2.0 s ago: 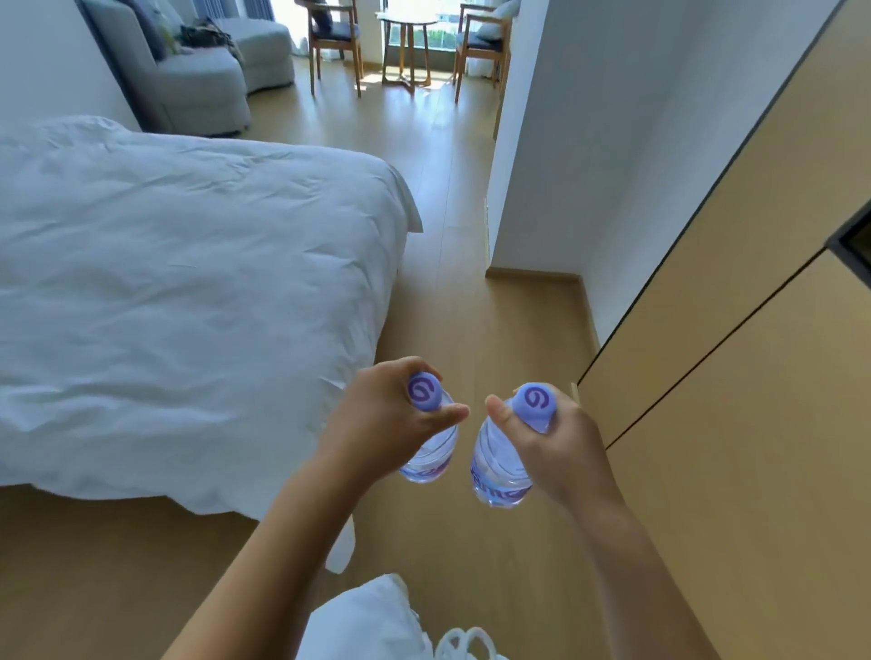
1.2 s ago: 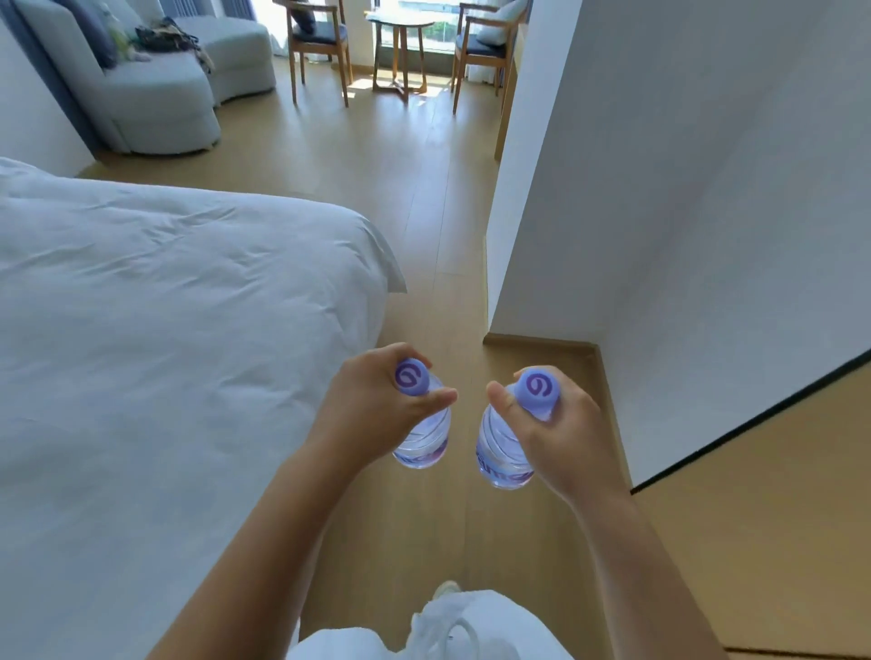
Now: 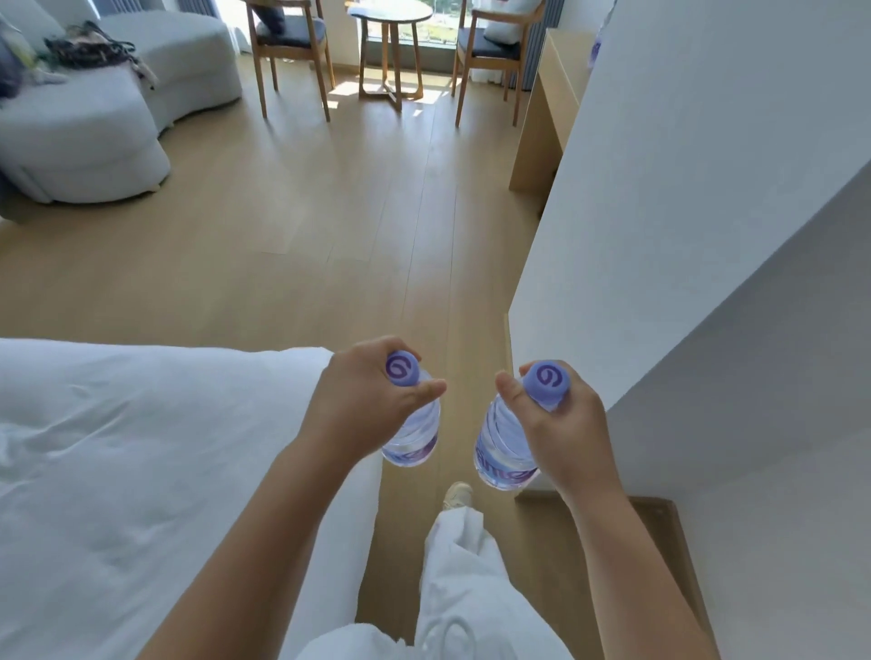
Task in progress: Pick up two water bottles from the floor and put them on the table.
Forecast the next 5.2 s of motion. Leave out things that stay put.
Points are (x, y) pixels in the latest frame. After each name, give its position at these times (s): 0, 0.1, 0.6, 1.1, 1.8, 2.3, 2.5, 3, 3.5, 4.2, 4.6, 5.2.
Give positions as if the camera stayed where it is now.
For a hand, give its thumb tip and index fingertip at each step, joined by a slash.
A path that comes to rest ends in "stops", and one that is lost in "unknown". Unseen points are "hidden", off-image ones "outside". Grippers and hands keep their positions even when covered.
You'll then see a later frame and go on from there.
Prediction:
clear water bottle with purple cap: (410, 419) (427, 357) (467, 184) (463, 86) (501, 29) (551, 8) (572, 7) (588, 15) outside hidden hidden hidden
clear water bottle with purple cap: (513, 435) (516, 359) (528, 166) (497, 69) (526, 21) (567, 7) (583, 5) (594, 8) (599, 6) hidden hidden hidden
left hand: (448, 378)/(421, 364) (462, 317)/(438, 309) (487, 153)/(474, 150) (479, 67)/(469, 65) (514, 16)/(507, 15) (564, 2)/outside (586, 5)/(583, 6) (600, 19)/(602, 19) (597, 5)/(608, 4) (504, 54)/(519, 62) (483, 99)/(495, 112) (536, 197)/(549, 214)
right hand: (500, 371)/(517, 390) (502, 308)/(515, 325) (515, 145)/(527, 157) (491, 65)/(499, 64) (525, 12)/(532, 23) (572, 3)/(576, 18) (589, 12)/(590, 17) (602, 17)/(623, 11) (587, 28)/(600, 28) (486, 70)/(484, 79) (455, 109)/(449, 120) (484, 203)/(474, 219)

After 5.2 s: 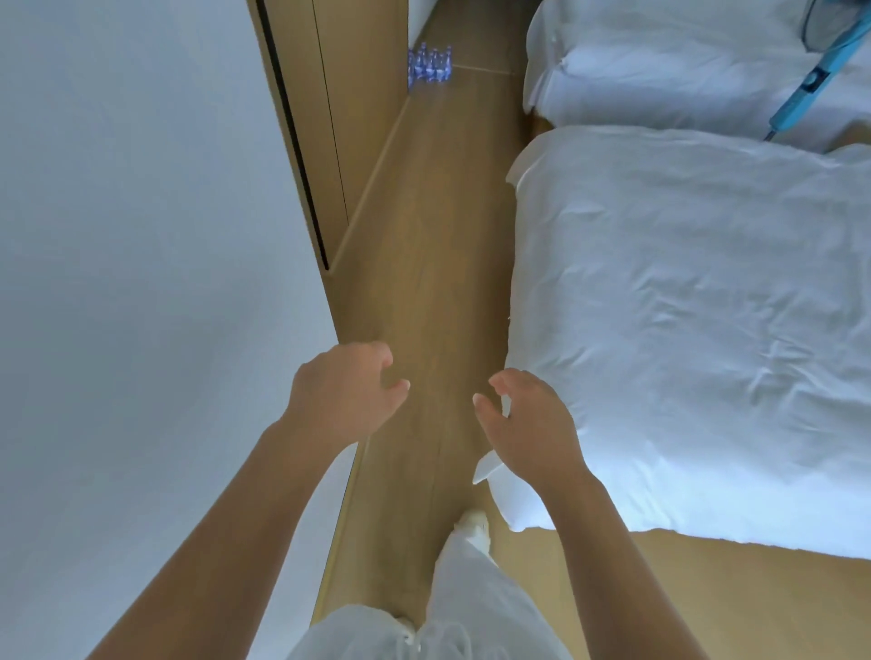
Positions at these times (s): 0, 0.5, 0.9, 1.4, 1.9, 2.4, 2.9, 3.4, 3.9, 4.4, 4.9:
left hand: (404, 365)/(387, 351) (457, 171)/(444, 168) (452, 110)/(441, 111) (443, 49)/(435, 52) (473, 16)/(466, 19) outside outside outside outside outside outside
right hand: (478, 388)/(489, 381) (498, 200)/(504, 200) (488, 136)/(493, 138) (464, 69)/(469, 73) (492, 28)/(495, 31) outside outside outside outside outside outside

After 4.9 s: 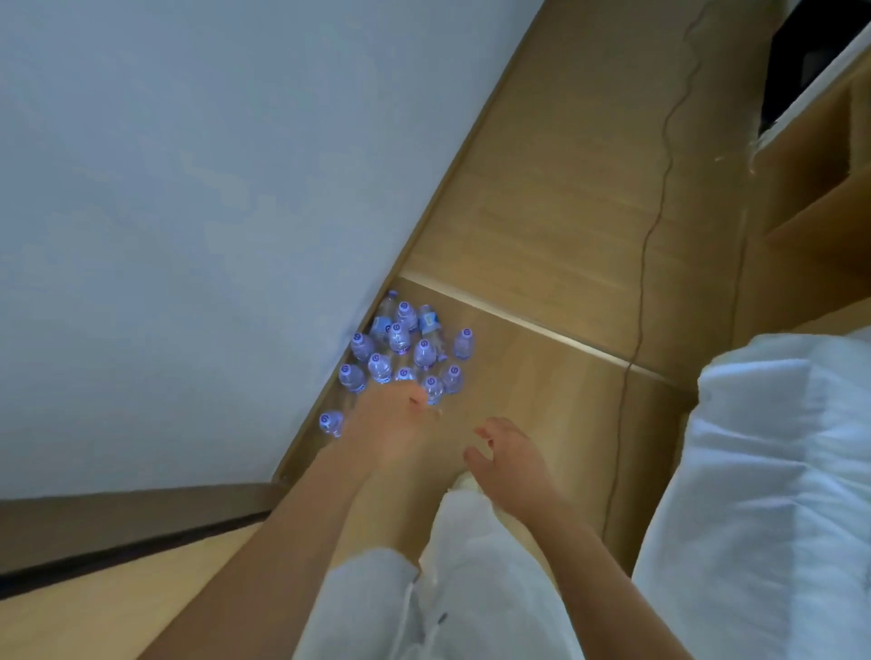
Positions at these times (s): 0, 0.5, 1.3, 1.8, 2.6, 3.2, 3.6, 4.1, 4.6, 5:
clear water bottle with purple cap: (404, 378) (404, 378) (408, 379) (405, 393) (351, 454) outside hidden hidden hidden hidden
clear water bottle with purple cap: (431, 389) (431, 389) (433, 391) (434, 396) (380, 412) outside hidden hidden hidden hidden
left hand: (427, 404)/(424, 404) (417, 386)/(402, 385) (420, 378)/(401, 369) (416, 392)/(398, 381) (368, 442)/(343, 435) outside unknown
right hand: (471, 443)/(474, 437) (456, 385)/(464, 382) (424, 398)/(434, 374) (423, 391)/(438, 387) (358, 431)/(361, 406) outside unknown

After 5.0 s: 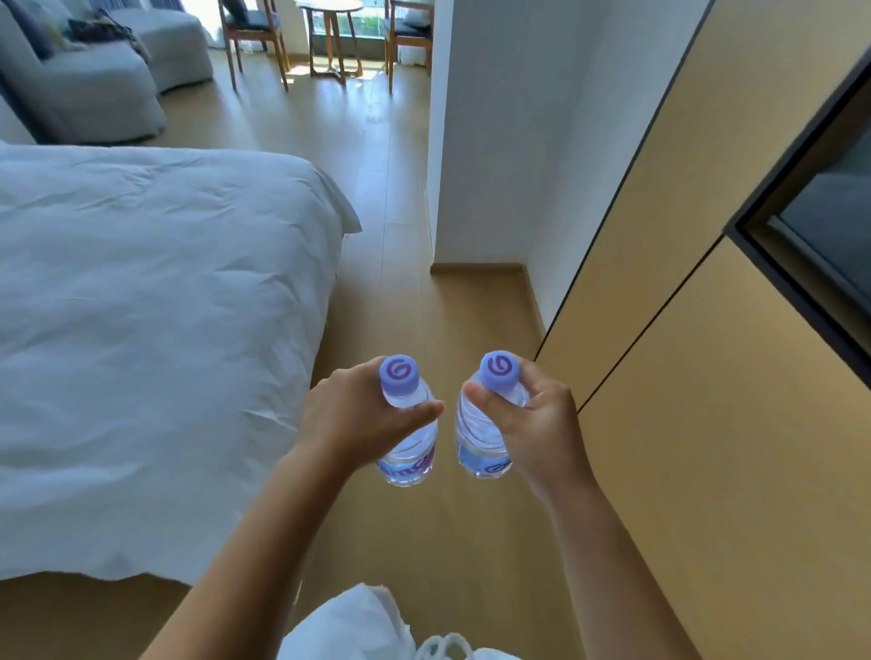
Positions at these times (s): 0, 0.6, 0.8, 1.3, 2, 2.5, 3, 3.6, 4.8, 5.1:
clear water bottle with purple cap: (406, 426) (412, 220) (417, 178) (397, 125) (353, 63) (350, 28) (346, 8) outside outside outside
clear water bottle with purple cap: (487, 419) (452, 215) (458, 168) (429, 130) (380, 64) (375, 29) (365, 9) outside outside outside
left hand: (440, 399)/(409, 391) (434, 192)/(414, 196) (435, 150)/(418, 155) (410, 100)/(394, 106) (363, 43)/(352, 45) (356, 9)/(347, 15) outside outside outside outside
right hand: (465, 385)/(476, 370) (438, 179)/(443, 172) (446, 133)/(449, 128) (415, 95)/(418, 94) (369, 36)/(371, 35) (365, 5)/(367, 3) outside outside outside outside

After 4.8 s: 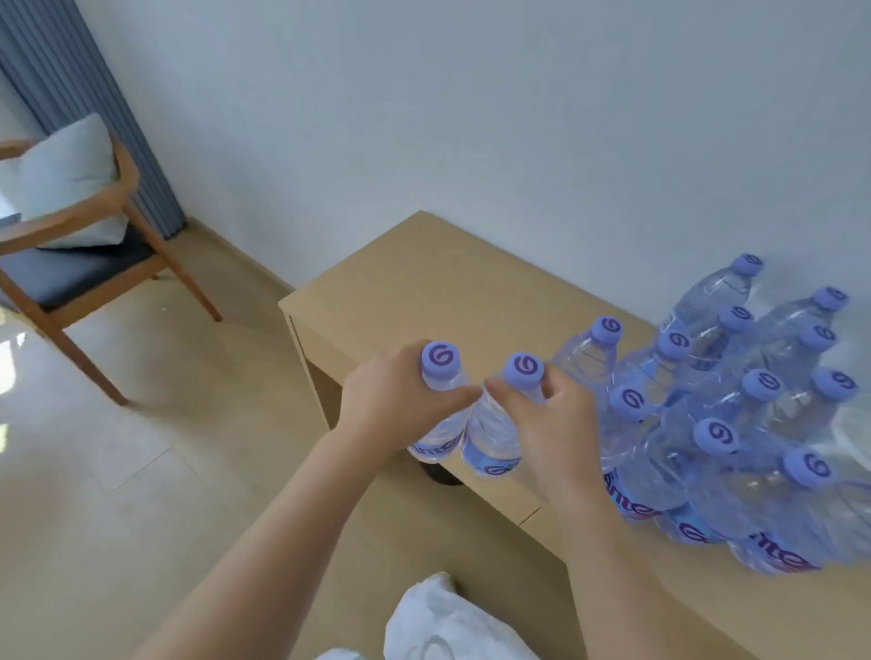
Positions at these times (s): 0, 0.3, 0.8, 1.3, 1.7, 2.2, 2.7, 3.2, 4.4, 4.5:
clear water bottle with purple cap: (437, 408) (466, 313) (540, 277) (574, 308) (558, 303) (558, 303) hidden hidden hidden hidden
clear water bottle with purple cap: (499, 420) (518, 322) (584, 287) (610, 330) (601, 332) (601, 332) hidden hidden hidden hidden
left hand: (475, 384)/(429, 386) (498, 298)/(465, 293) (565, 272)/(547, 257) (584, 303)/(565, 284) (597, 260)/(598, 246) (701, 450)/(721, 433) unknown
right hand: (489, 376)/(511, 393) (512, 278)/(524, 291) (599, 245)/(604, 257) (627, 285)/(653, 284) (600, 262)/(638, 248) (691, 521)/(714, 517) unknown

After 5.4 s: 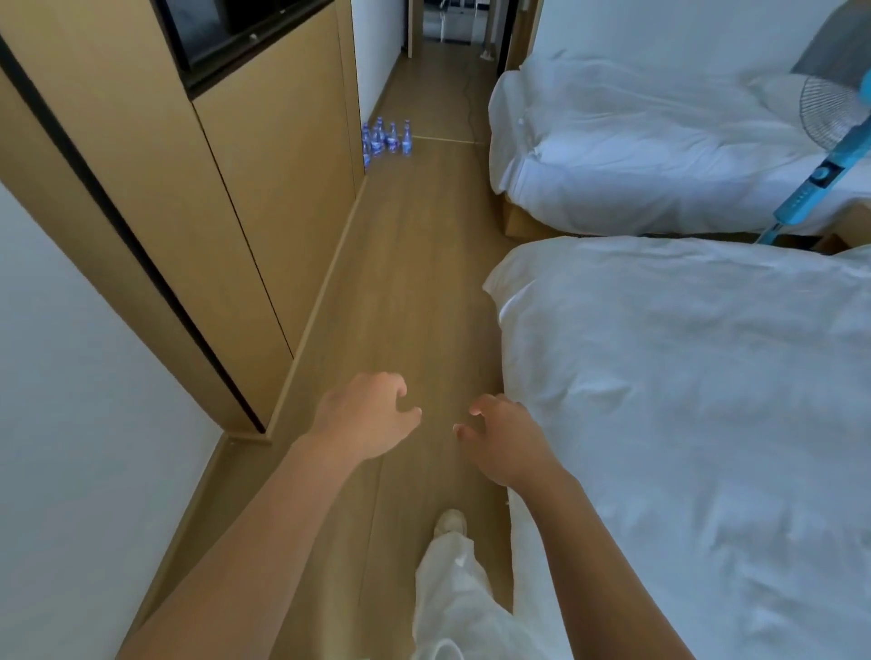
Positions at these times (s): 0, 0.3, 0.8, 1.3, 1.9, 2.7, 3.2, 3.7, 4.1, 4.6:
left hand: (421, 396)/(405, 376) (453, 276)/(438, 269) (454, 194)/(443, 190) (443, 121)/(435, 122) (462, 75)/(455, 76) (433, 35)/(428, 38) (436, 30)/(430, 33) (430, 31)/(426, 35) (417, 48)/(413, 53) (412, 97)/(404, 103)
right hand: (458, 420)/(468, 406) (475, 291)/(482, 289) (477, 201)/(481, 203) (464, 131)/(468, 134) (478, 82)/(480, 85) (445, 41)/(447, 45) (448, 33)/(450, 37) (441, 27)/(442, 32) (428, 36)/(429, 41) (415, 86)/(415, 91)

